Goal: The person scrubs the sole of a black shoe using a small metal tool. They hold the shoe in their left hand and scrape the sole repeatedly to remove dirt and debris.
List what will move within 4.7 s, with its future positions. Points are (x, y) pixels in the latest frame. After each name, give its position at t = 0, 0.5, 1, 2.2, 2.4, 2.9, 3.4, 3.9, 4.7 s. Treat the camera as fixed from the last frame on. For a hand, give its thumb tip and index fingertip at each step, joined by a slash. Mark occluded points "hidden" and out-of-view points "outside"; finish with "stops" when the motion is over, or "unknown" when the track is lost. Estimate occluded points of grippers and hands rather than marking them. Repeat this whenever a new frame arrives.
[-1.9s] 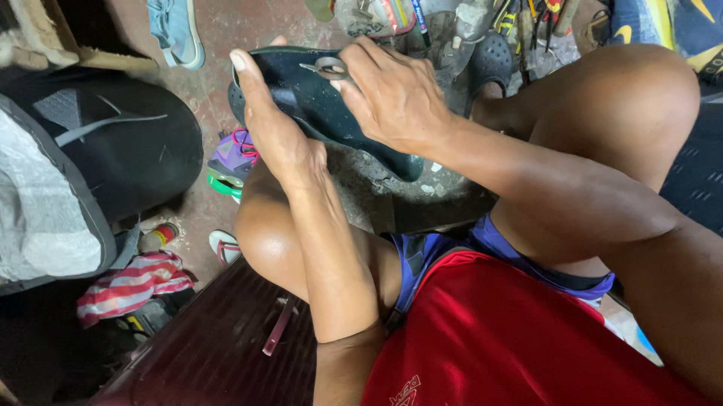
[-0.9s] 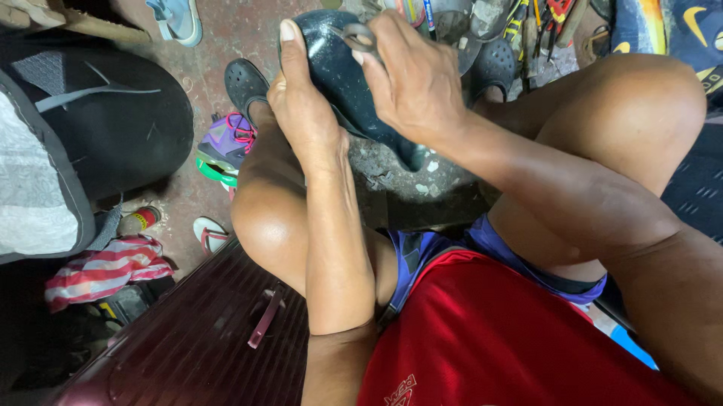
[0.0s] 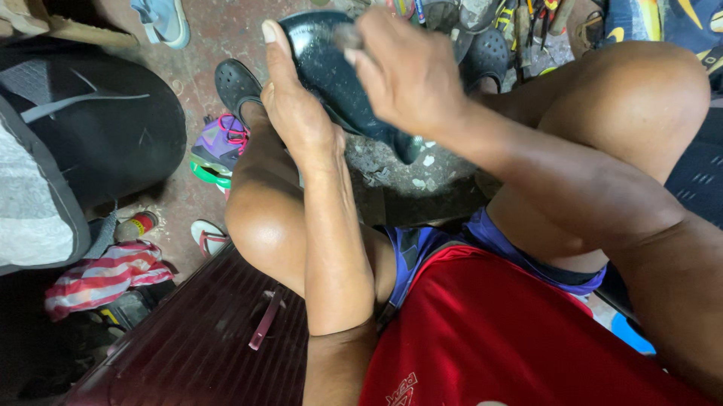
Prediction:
black rubber shoe sole: (346, 88) (354, 103) (350, 97) (357, 95) (358, 99) stops
metal scissors: (350, 38) (350, 69) (371, 37) (363, 31) (352, 57) (350, 69) (358, 40) (352, 70) (354, 69)
left hand: (268, 30)/(319, 47) (273, 38)/(314, 40) (270, 34)/(309, 44) (280, 33)/(324, 55) (278, 29)/(320, 61) (276, 36)/(313, 61) (279, 34)/(306, 78) (278, 32)/(304, 76) (277, 34)/(316, 49)
right hand: (354, 65)/(357, 55) (358, 73)/(363, 56) (373, 56)/(379, 24) (362, 62)/(366, 42) (359, 74)/(363, 49) (362, 78)/(366, 57) (369, 62)/(372, 29) (369, 79)/(372, 65) (366, 83)/(367, 67)

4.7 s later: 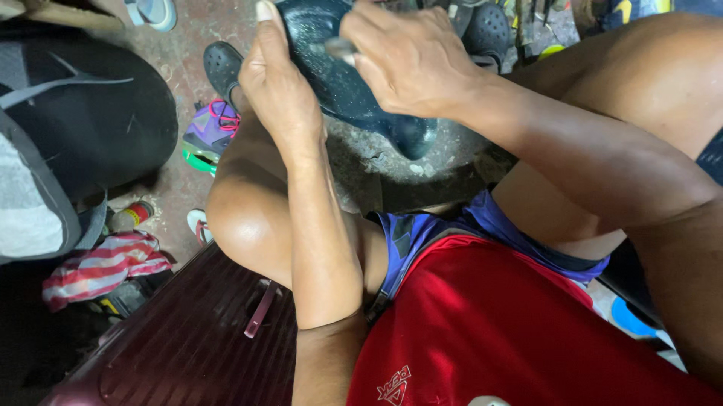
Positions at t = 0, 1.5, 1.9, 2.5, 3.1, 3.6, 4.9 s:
black rubber shoe sole: (345, 85) (274, 28) (153, 125) (321, 239) (402, 266) (344, 269) (177, 309)
metal scissors: (342, 48) hidden hidden outside (492, 52) (448, 221) (417, 249)
left hand: (259, 13)/(302, 29) (177, 151)/(177, 105) (130, 294)/(126, 264) (300, 353)/(293, 314) (407, 347)/(377, 302) (435, 333)/(335, 310) (239, 361)/(230, 251)

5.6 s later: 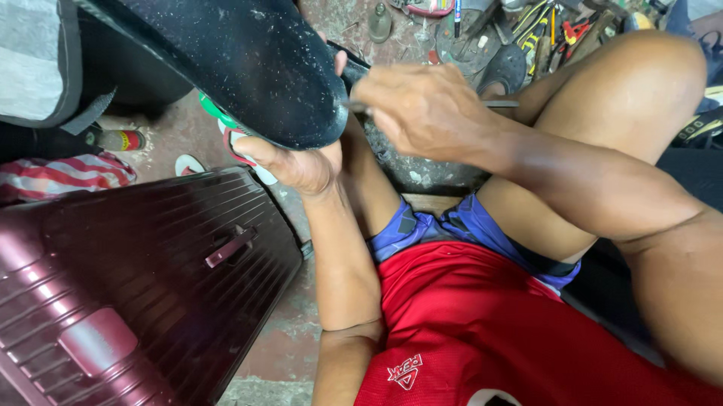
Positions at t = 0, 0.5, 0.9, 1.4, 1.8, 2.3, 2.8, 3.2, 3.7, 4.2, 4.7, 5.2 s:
black rubber shoe sole: (220, 45) (176, 61) (188, 101) (341, 140) (363, 162) (378, 169) (377, 178) (376, 178) (379, 180) (380, 185) (373, 194) (374, 192)
metal scissors: (367, 107) (381, 72) (405, 39) (382, 64) (376, 70) (381, 74) (381, 90) (379, 85) (379, 80) (374, 122) (382, 129) (383, 126)
left hand: (239, 152)/(256, 51) (251, 155)/(251, 41) (257, 177)/(254, 84) (331, 140)/(319, 119) (353, 109)/(347, 95) (335, 115)/(343, 115) (321, 132)/(339, 118) (314, 130)/(337, 141) (315, 133)/(340, 135) (337, 129)/(357, 145) (344, 119)/(365, 136) (345, 121)/(360, 133)
right hand: (378, 115)/(361, 101) (363, 88)/(374, 68) (367, 56)/(384, 23) (371, 95)/(372, 57) (367, 94)/(369, 63) (365, 105)/(365, 73) (357, 121)/(362, 96) (356, 121)/(365, 87) (351, 114)/(373, 80) (375, 137)/(370, 110) (399, 124)/(389, 113) (392, 120)/(383, 112)

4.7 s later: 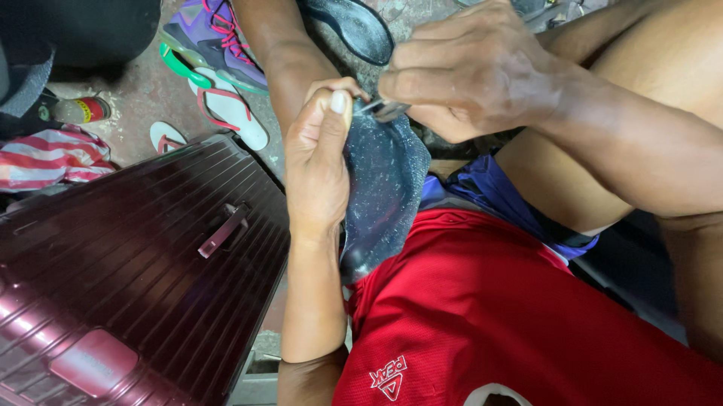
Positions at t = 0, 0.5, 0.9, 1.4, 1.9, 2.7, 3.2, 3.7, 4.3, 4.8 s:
black rubber shoe sole: (378, 186) (379, 183) (381, 190) (391, 189) (393, 190) (384, 186) (379, 185) (379, 179) (379, 181) (371, 169)
metal scissors: (387, 108) (388, 105) (393, 117) (391, 134) (391, 129) (386, 114) (381, 110) (384, 101) (371, 127) (355, 113)
left hand: (338, 96)/(364, 114) (338, 97)/(357, 109) (335, 98)/(357, 123) (339, 106)/(371, 123) (339, 101)/(365, 123) (339, 88)/(363, 97) (342, 84)/(348, 105) (347, 85)/(340, 115) (342, 76)/(346, 109) (323, 66)/(330, 95)
right hand: (407, 99)/(396, 88) (398, 95)/(389, 87) (404, 119)/(389, 102) (407, 122)/(391, 113) (409, 129)/(403, 113) (403, 104)/(407, 96) (400, 103)/(400, 95) (408, 101)/(403, 89) (397, 127)/(402, 115) (384, 126)/(386, 108)

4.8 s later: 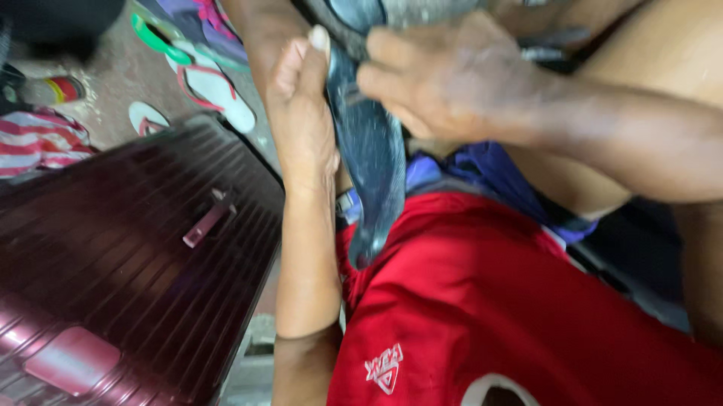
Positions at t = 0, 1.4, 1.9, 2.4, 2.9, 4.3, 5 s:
black rubber shoe sole: (371, 152) (357, 158) (353, 148) (356, 154) (356, 155) (362, 154) (346, 138)
metal scissors: (355, 91) (334, 121) (393, 37) (366, 86) (357, 75) (353, 110) (406, 73)
left hand: (320, 39)/(327, 72) (278, 67)/(294, 83) (287, 71)/(294, 84) (285, 68)/(281, 104) (290, 70)/(287, 108) (284, 64)/(282, 103) (282, 49)/(273, 74)
right hand: (385, 106)/(387, 86) (351, 121)/(361, 112) (389, 58)/(384, 31) (367, 100)/(362, 71) (363, 97)/(358, 70) (368, 113)/(360, 96) (359, 52)/(375, 50)

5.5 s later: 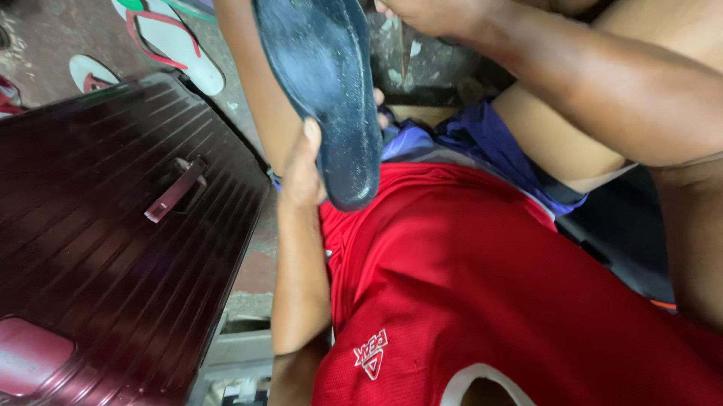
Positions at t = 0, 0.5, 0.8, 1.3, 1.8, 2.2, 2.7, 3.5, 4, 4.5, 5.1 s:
black rubber shoe sole: (328, 85) (309, 66) (299, 59) (296, 48) (321, 40) (317, 43) (199, 18) (261, 71) (334, 90) (308, 77) (286, 62)
metal scissors: (393, 17) outside (356, 12) (357, 3) outside outside outside hidden hidden hidden (384, 33)
left hand: (302, 116)/(353, 85) (274, 79)/(343, 68) (249, 69)/(331, 50) (243, 60)/(328, 53) (295, 75)/(292, 12) (275, 72)/(297, 19) (138, 67)/outside (116, 78)/outside (214, 114)/(372, 1) (269, 92)/outside (223, 86)/outside

